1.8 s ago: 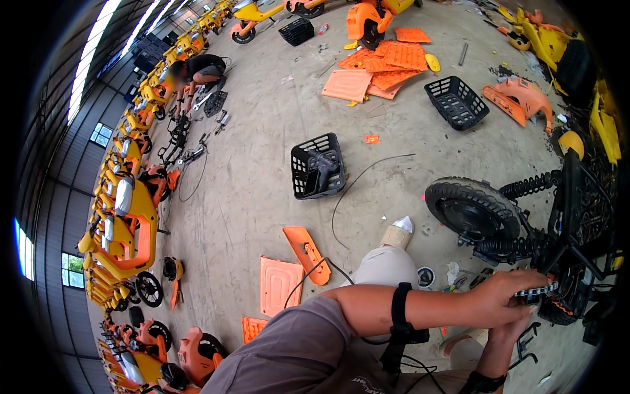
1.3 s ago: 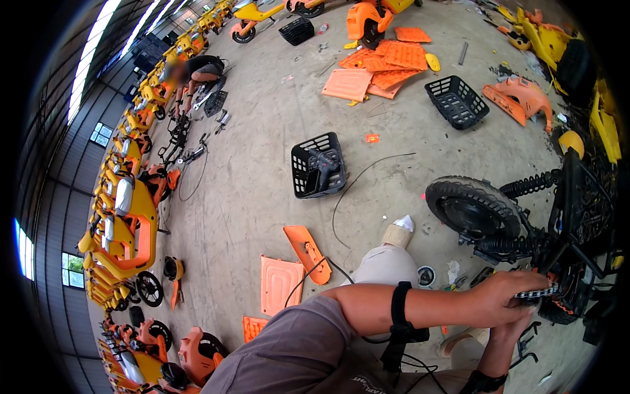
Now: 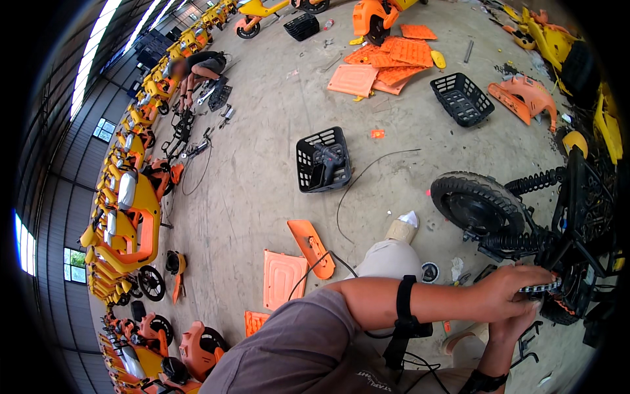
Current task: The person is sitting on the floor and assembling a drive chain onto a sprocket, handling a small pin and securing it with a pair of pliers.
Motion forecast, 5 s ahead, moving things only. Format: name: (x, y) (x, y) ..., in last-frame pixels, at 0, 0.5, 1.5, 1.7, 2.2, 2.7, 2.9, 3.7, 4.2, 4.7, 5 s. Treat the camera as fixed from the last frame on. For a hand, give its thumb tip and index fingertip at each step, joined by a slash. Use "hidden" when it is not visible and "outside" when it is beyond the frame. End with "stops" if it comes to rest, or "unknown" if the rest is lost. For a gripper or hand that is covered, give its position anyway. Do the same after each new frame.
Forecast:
right hand: (535, 289)/(525, 266) (535, 294)/(526, 270) (521, 283)/(521, 266) (524, 284)/(522, 266) (525, 286)/(521, 268) (523, 287)/(522, 269) (523, 287)/(523, 269) (529, 286)/(527, 266) stops

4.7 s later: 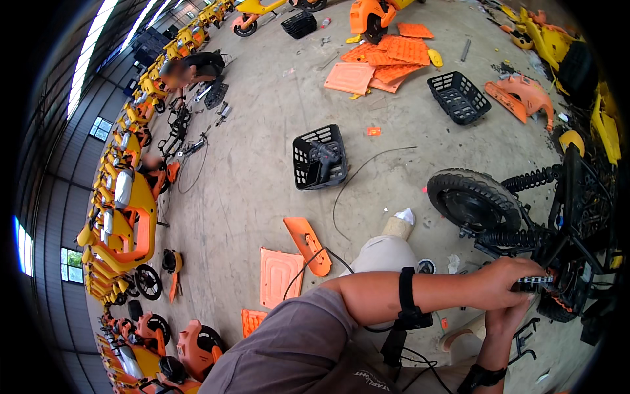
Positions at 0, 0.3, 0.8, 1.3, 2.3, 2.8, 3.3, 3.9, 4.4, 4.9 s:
drive chain and sprocket assembly: (534, 282) (535, 279) (537, 266) (520, 246) stops
left hand: (521, 300)/(541, 273) (524, 299)/(543, 272) (535, 286)/(545, 262) (522, 244)/(522, 223) (531, 245)/(532, 224) (532, 238)/(534, 223) (531, 244)/(534, 229) stops
right hand: (527, 285)/(523, 264) (528, 282)/(522, 262) (534, 281)/(528, 261) (534, 273)/(531, 264) (537, 273)/(534, 263) (536, 263)/(532, 254) (536, 267)/(532, 258) stops

